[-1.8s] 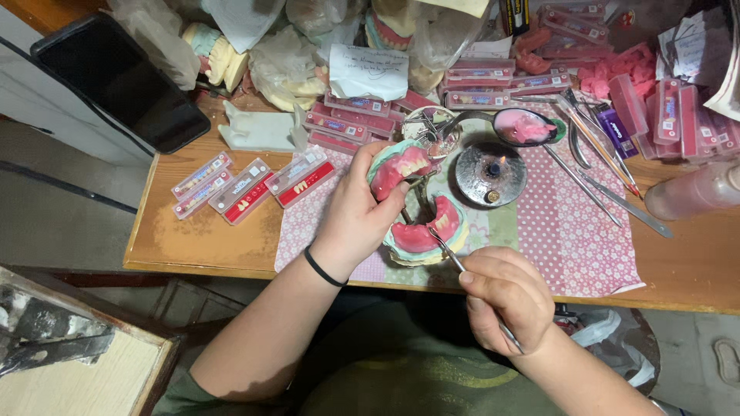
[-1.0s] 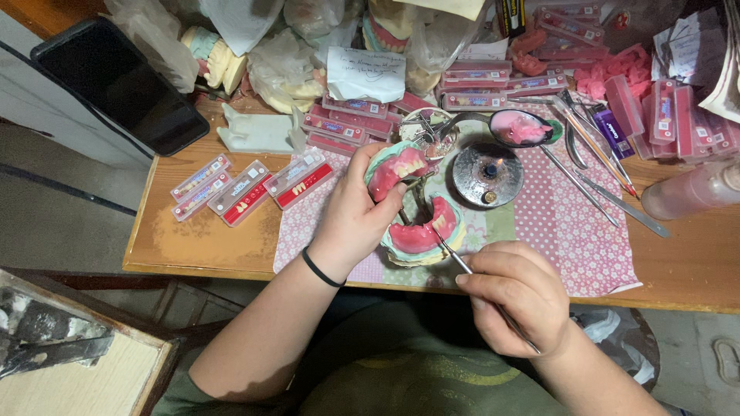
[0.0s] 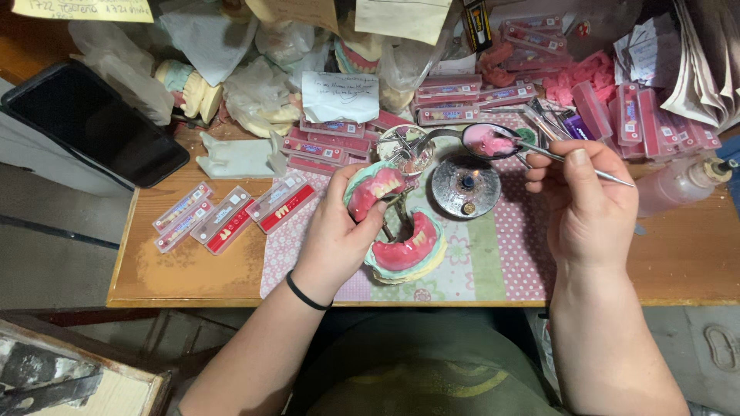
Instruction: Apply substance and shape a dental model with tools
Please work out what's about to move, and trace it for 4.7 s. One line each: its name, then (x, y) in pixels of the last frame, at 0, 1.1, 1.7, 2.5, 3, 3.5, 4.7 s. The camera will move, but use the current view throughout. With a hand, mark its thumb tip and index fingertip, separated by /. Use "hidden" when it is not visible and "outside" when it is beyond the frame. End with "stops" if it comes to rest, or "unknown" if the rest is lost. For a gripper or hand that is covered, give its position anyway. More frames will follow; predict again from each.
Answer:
metal wax carving tool: (563, 159) (542, 195) (481, 294) (482, 294) (474, 299) (547, 249) (533, 217)
left hand: (380, 208)/(364, 172) (379, 208)/(365, 172) (381, 207)/(366, 170) (380, 206)/(365, 169) (380, 206)/(363, 170) (381, 208)/(363, 169) (238, 214)/(226, 235)
right hand: (575, 149)/(559, 149) (559, 188)/(540, 187) (494, 304)/(479, 288) (492, 305)/(477, 289) (482, 315)/(467, 298) (539, 283)/(532, 238) (533, 209)/(550, 223)

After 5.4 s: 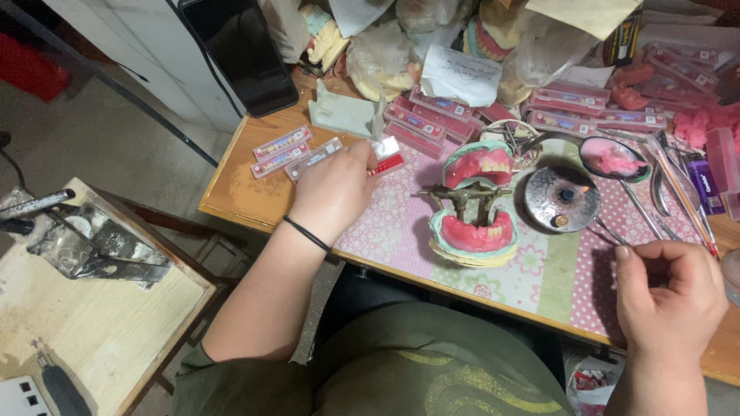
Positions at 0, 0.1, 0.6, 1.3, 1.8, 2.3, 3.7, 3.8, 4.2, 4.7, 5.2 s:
left hand: (375, 179)/(366, 167) (374, 178)/(366, 170) (373, 178)/(367, 170) (377, 172)/(375, 172) (472, 224)/(476, 224) (480, 226)/(478, 227) (486, 272)/(479, 214) (485, 268)/(478, 217) (484, 267)/(479, 218) (483, 268)/(480, 220) (478, 263)/(476, 220)
right hand: (627, 247)/(645, 256) (627, 247)/(645, 256) (624, 249)/(639, 259) (504, 272)/(522, 224) (487, 268)/(512, 219) (486, 269)/(510, 220) (469, 263)/(476, 243) (468, 262)/(476, 241) (472, 260)/(477, 240) (476, 255)/(476, 237) (478, 265)/(476, 245)

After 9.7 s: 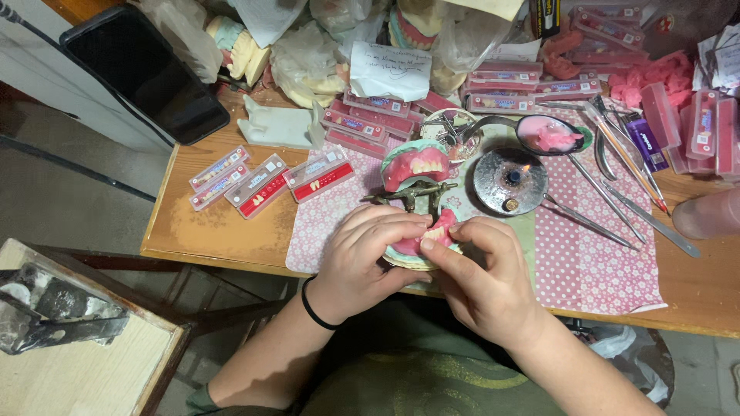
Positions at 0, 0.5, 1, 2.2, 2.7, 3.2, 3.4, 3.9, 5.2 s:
hinged dental model with pink wax gums: (417, 203) (418, 205) (418, 207) (424, 230) (423, 232) (423, 229) (422, 223) (417, 215) (422, 215)
left hand: (435, 271)/(423, 231) (435, 273)/(425, 231) (383, 230)/(363, 191) (402, 217)/(408, 191) (404, 221)/(410, 194) (405, 213)/(415, 186) (403, 197)/(415, 171) (374, 186)/(376, 179) (417, 246)/(411, 245)
right hand: (435, 262)/(427, 243) (436, 265)/(428, 244) (440, 278)/(485, 205) (439, 284)/(483, 198) (440, 283)/(479, 201) (442, 280)/(466, 239) (440, 279)/(466, 242) (434, 278)/(459, 241) (435, 277)/(460, 241)

